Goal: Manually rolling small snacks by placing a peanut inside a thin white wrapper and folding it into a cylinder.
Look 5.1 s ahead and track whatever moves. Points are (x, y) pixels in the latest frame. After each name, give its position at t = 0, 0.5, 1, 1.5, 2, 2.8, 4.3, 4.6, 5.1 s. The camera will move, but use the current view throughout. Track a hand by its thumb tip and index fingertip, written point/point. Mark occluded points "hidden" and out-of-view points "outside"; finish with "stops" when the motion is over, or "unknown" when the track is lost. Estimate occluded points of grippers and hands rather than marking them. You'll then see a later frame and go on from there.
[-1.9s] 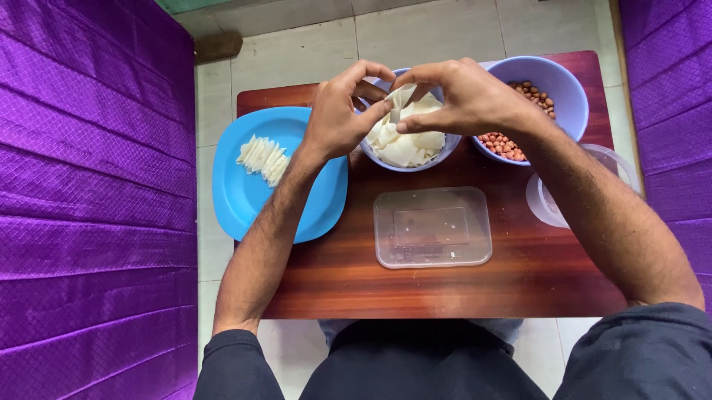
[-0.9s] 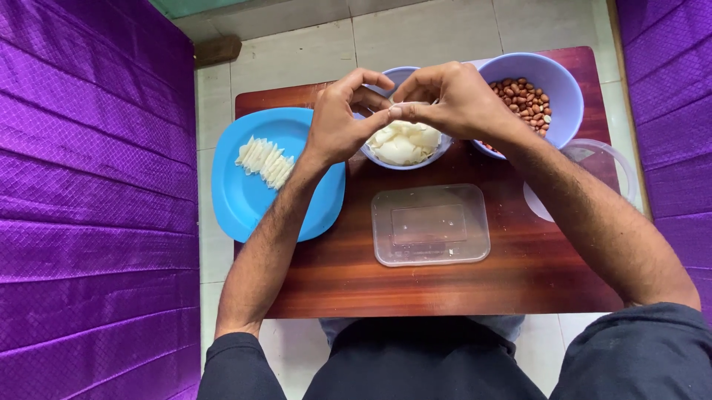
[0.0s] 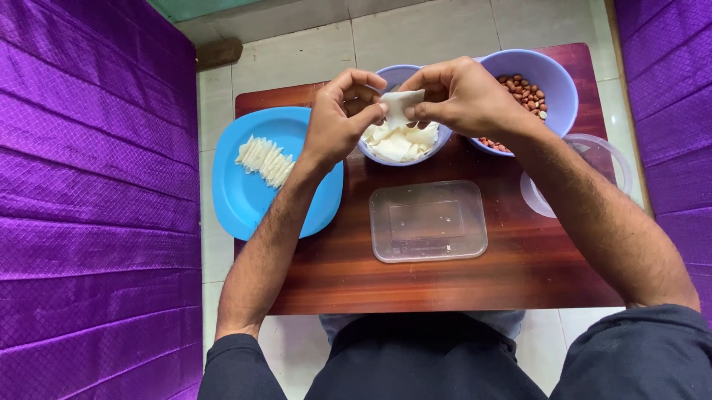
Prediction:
thin white wrapper: (402, 107) (389, 99) (391, 103) (412, 144) (420, 199) (418, 207) (420, 198) (419, 193) (419, 199)
left hand: (385, 110)/(384, 89) (388, 93)/(390, 92) (386, 95)/(391, 95) (403, 139)/(402, 131) (413, 184)/(415, 173) (417, 217)/(412, 177) (411, 198)/(403, 169) (412, 198)/(405, 168) (411, 197)/(406, 173)
right hand: (405, 116)/(393, 101) (395, 105)/(396, 99) (396, 101)/(394, 92) (434, 141)/(419, 141) (434, 200)/(427, 193) (435, 211)/(428, 216) (436, 197)/(432, 186) (434, 194)/(434, 188) (414, 217)/(421, 192)

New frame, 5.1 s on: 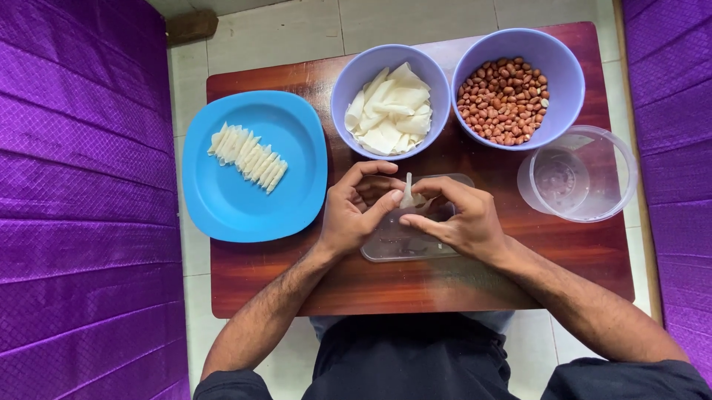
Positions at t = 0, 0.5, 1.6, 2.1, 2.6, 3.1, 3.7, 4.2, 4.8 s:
thin white wrapper: (408, 194) (410, 193) (412, 198) (412, 210) (415, 215) stops
left hand: (401, 193)/(395, 166) (412, 205)/(400, 175) (415, 216)/(404, 170) (395, 199)/(397, 179) (413, 223)/(412, 211) (418, 233)/(415, 205) (417, 233)/(411, 204) (415, 233)/(410, 205) (420, 227)/(412, 219)
right hand: (403, 213)/(411, 187) (409, 206)/(402, 200) (417, 204)/(411, 201) (435, 202)/(433, 199) (428, 227)/(433, 210) (431, 211)/(427, 201) (505, 119)/(489, 109) (532, 71)/(507, 73) (530, 80)/(512, 92)

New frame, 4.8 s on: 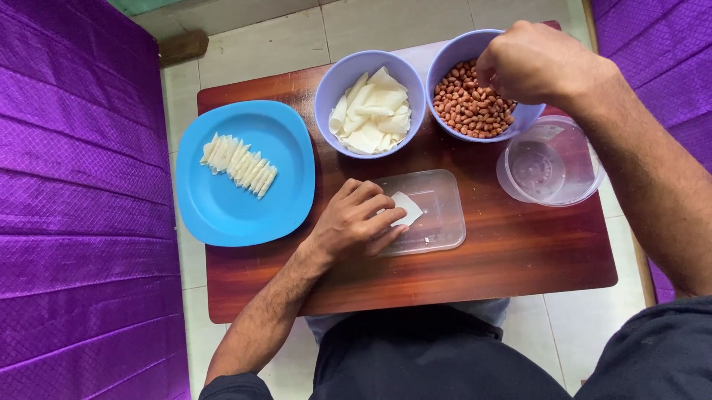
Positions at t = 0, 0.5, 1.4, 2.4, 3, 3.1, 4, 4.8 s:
thin white wrapper: (405, 210) (405, 209) (405, 210) (396, 196) stops
reddish-brown peanut: hidden hidden (446, 96) (401, 210) hidden hidden hidden hidden
left hand: (408, 221)/(400, 213) (405, 220)/(398, 213) (407, 225)/(397, 211) (395, 217)/(390, 215) (395, 217)/(390, 215) (395, 217)/(390, 215) (395, 216)/(387, 217) (394, 211)/(382, 218)
right hand: (505, 76)/(490, 89) (498, 112)/(501, 122) (447, 98)/(450, 89) (407, 209)/(402, 205) (405, 215)/(403, 212) (405, 217)/(405, 214) stops

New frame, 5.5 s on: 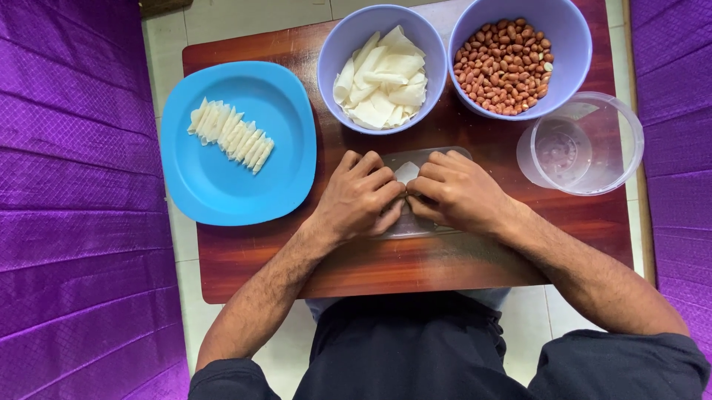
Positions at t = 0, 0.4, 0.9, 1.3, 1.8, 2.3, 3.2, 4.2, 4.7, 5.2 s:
left hand: (403, 194)/(392, 195) (405, 191)/(393, 194) (405, 192)/(395, 192) (402, 188)/(394, 190) (402, 184)/(392, 189) (400, 183)/(392, 187) (398, 182)/(393, 180) stops
right hand: (407, 197)/(424, 194) (408, 195)/(422, 192) (408, 192)/(416, 188) (409, 189)/(417, 188) (411, 186)/(412, 184) (411, 182)/(411, 182) (409, 179)/(409, 178) (408, 183)/(405, 179) stops

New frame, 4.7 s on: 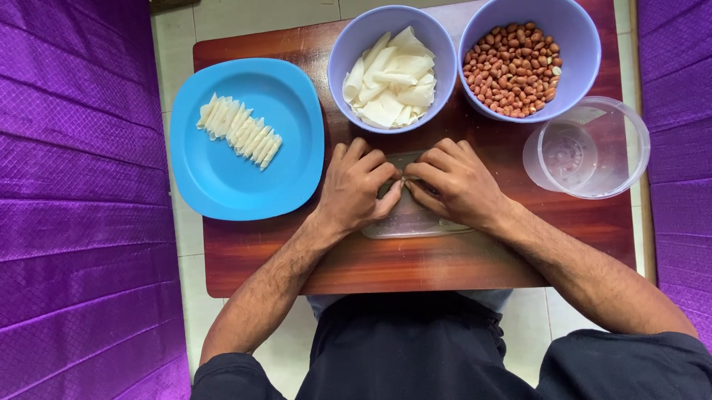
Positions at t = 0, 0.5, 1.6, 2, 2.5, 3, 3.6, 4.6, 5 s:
thin white wrapper: (402, 178) (401, 180) (409, 182) (409, 181) (409, 180) (408, 181) (417, 182) (409, 175) (407, 176)
left hand: (400, 180)/(394, 180) (399, 185)/(396, 180) (410, 188)/(403, 167) (408, 184)/(407, 176) (410, 181)/(408, 177) (407, 183)/(404, 182) (409, 188)/(406, 183) (418, 186)/(413, 165) (417, 185)/(414, 168)

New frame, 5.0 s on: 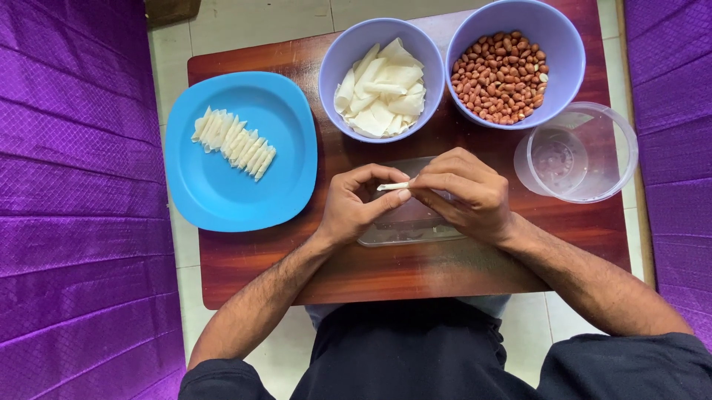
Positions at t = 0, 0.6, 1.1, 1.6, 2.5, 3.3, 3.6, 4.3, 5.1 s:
left hand: (410, 194)/(406, 178) (400, 184)/(397, 177) (402, 187)/(400, 181) (406, 191)/(403, 183) (410, 198)/(396, 162) (406, 187)/(398, 181) (408, 195)/(400, 186) (417, 207)/(411, 185) (406, 195)/(404, 184)

